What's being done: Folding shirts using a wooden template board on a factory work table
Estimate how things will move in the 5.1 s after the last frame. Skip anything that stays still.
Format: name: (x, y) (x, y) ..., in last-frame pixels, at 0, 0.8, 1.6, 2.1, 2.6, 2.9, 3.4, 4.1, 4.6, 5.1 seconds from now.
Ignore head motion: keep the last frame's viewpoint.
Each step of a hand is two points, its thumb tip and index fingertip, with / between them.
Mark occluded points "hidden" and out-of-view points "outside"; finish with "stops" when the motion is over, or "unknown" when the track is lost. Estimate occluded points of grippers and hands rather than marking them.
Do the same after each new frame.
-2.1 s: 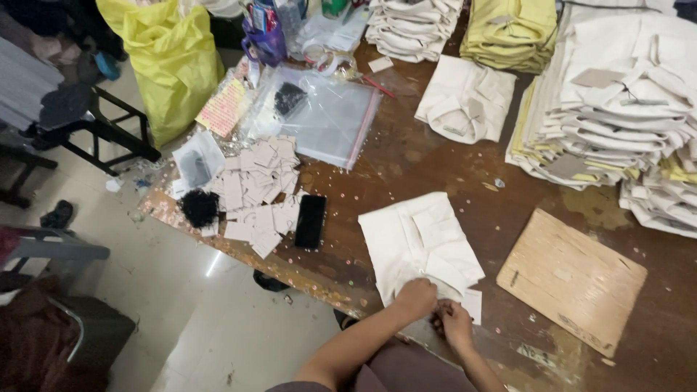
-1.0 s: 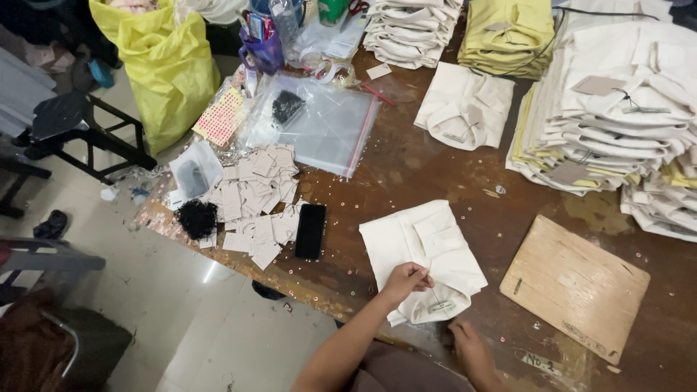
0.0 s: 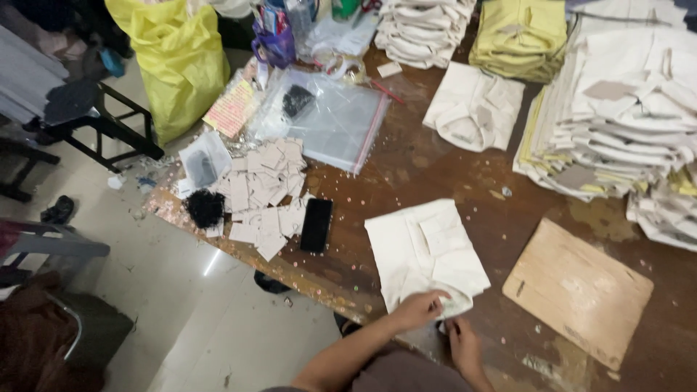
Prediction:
cream collared shirt: (425, 257) (425, 257) (425, 261) (426, 256) (427, 257) (426, 251) (426, 219) (429, 282) (473, 140) (485, 106)
beige hang tag with string: (439, 330) (435, 333) (434, 340) (433, 332) (431, 334) (431, 298) (431, 238) (437, 296) (464, 148) (481, 107)
left hand: (441, 310)/(450, 302) (444, 311)/(452, 301) (444, 310)/(452, 301) (447, 310)/(451, 299) (430, 308)/(431, 299) (418, 294)/(426, 284) (411, 267)/(415, 253) (424, 287)/(394, 284) (459, 129)/(444, 121) (454, 226)/(454, 214)
right hand: (450, 327)/(448, 328) (451, 314)/(449, 313) (447, 315)/(445, 312) (448, 314)/(444, 311) (435, 346)/(443, 346) (465, 264)/(475, 253) (446, 278)/(450, 255) (464, 274)/(473, 281) (507, 123)/(526, 115) (462, 243)/(469, 225)

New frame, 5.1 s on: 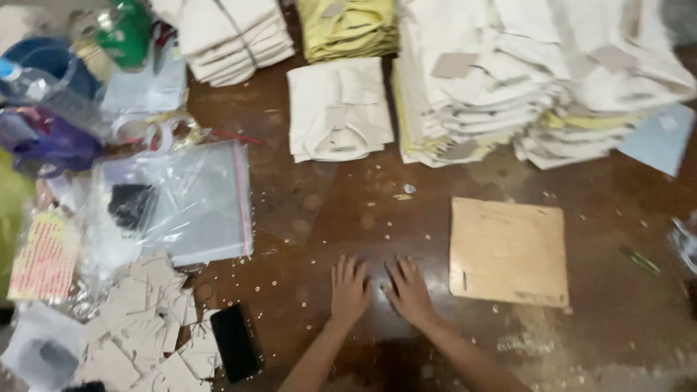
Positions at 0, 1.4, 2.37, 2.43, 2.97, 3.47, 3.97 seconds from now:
cream collared shirt: hidden outside outside outside outside (551, 346) (446, 323)
left hand: (372, 279)/(367, 262) outside outside outside outside outside (346, 366)/(344, 351)
right hand: (390, 285)/(387, 262) outside outside outside outside (615, 243)/(613, 232) (414, 325)/(421, 307)

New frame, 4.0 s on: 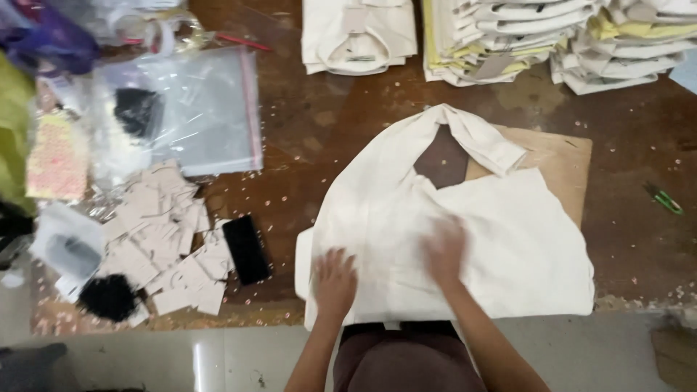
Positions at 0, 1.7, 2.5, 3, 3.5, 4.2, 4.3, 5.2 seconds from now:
cream collared shirt: (452, 242) (451, 209) (453, 220) (458, 231) (470, 209) (471, 199) (475, 205) (465, 198)
wooden template board: (550, 169) (643, 171) (349, 216) (311, 215) stops
left hand: (353, 270)/(352, 258) (362, 222)/(351, 202) (298, 261)/(286, 250) (345, 353)/(347, 351) (341, 238)/(328, 226) (376, 252)/(380, 245) (381, 235)/(381, 226) (371, 113)/(363, 107)
right hand: (421, 239)/(430, 223) outside/(691, 239) (485, 298)/(494, 282) (521, 334)/(504, 320) (546, 282)/(551, 278) (410, 249)/(410, 233) (449, 174)/(452, 161) (540, 126)/(546, 122)

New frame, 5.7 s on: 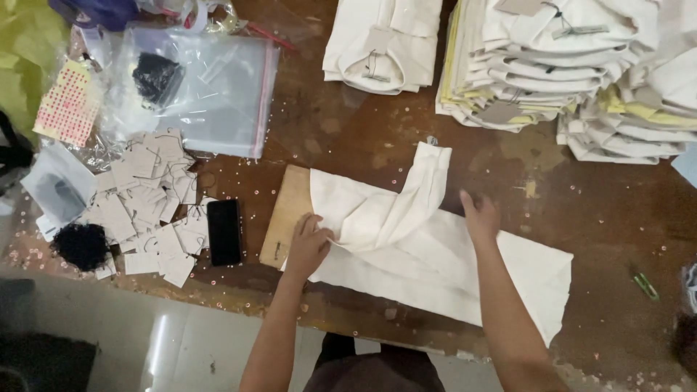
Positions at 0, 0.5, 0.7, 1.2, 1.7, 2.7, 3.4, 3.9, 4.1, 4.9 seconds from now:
cream collared shirt: (430, 250) (423, 264) (425, 268) (421, 259) (406, 251) (366, 241) (338, 233) (344, 237) (351, 252) (358, 249)
wooden template board: (294, 218) (294, 218) (294, 218) (294, 218) (294, 218) (294, 218) (282, 208) (410, 286) (403, 290) (407, 250)
left hand: (329, 248)/(331, 241) (324, 251)/(328, 249) (319, 246)/(333, 248) (385, 288)/(384, 270) (529, 352)/(531, 319) (407, 309)/(410, 309) (268, 270)/(269, 271) (318, 335)/(323, 339) (346, 337)/(346, 328) (370, 311)/(350, 305)
right hand: (466, 200)/(474, 199) (345, 355)/(337, 339) (369, 212)/(391, 195) (404, 240)/(409, 222) (551, 264)/(565, 246) (394, 245)/(382, 245) (332, 214)/(342, 197) (368, 206)/(368, 190) (387, 242)/(380, 240) (413, 274)/(415, 267)

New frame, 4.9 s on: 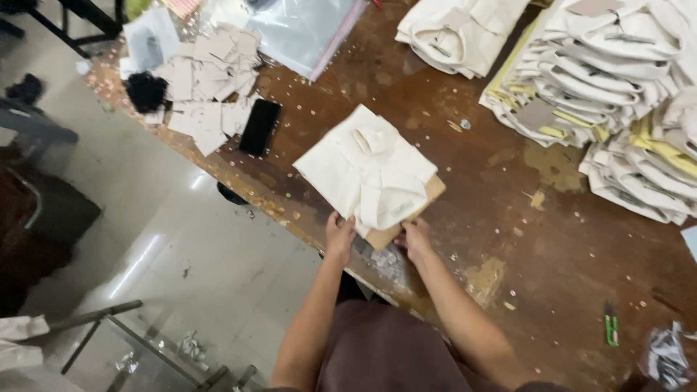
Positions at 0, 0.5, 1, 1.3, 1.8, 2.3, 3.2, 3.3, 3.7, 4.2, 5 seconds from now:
cream collared shirt: (366, 169) (366, 165) (314, 114) (315, 113) (338, 120) (333, 112) (345, 129) (343, 127) (341, 123) (343, 129) (341, 131)
wooden template board: (405, 215) (523, 234) stops
beige hang tag with string: hidden hidden hidden (213, 23) (238, 32) (281, 104) (352, 219) (359, 231) hidden hidden (353, 206)
left hand: (356, 211)/(340, 208) (354, 210)/(352, 212) (260, 110)/(256, 119) (222, 27)/(210, 19) (246, 32)/(250, 28) (314, 166)/(315, 167) (350, 176)/(353, 176) (349, 173)/(351, 173) (341, 151)/(343, 145) (348, 169)/(353, 158) (352, 180)/(361, 167)
right hand: (402, 220)/(406, 219) (483, 228)/(498, 234) (296, 136)/(313, 120) (297, 131)/(314, 115) (329, 142)/(339, 122) (365, 177)/(359, 185) (354, 187)/(354, 183) (357, 192)/(361, 186) (375, 203)/(375, 198) (369, 208)/(370, 205) (357, 185)/(357, 183)

